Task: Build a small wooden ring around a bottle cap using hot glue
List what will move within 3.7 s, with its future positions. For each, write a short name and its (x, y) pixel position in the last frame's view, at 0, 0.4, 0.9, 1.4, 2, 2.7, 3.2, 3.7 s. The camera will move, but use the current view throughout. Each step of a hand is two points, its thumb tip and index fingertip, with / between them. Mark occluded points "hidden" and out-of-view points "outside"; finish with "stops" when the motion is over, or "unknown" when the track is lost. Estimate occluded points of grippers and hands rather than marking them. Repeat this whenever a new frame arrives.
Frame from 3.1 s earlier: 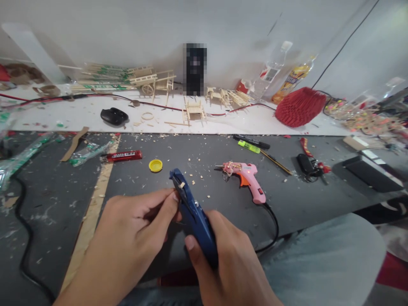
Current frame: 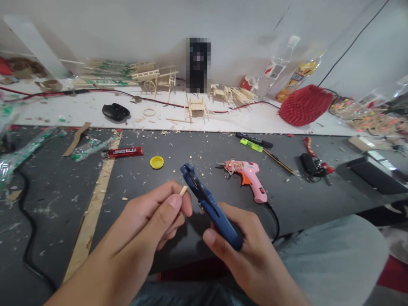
blue hand cutter: (212, 207) (211, 212) (205, 216) (198, 213) (195, 201) (189, 189) (192, 183) (193, 180)
right hand: (198, 228)/(216, 244) (196, 235)/(204, 241) (206, 238)/(207, 241) (211, 231)/(214, 238) (212, 222)/(211, 218) (207, 208)/(207, 203) (206, 198)/(216, 194) (212, 191)/(217, 186)

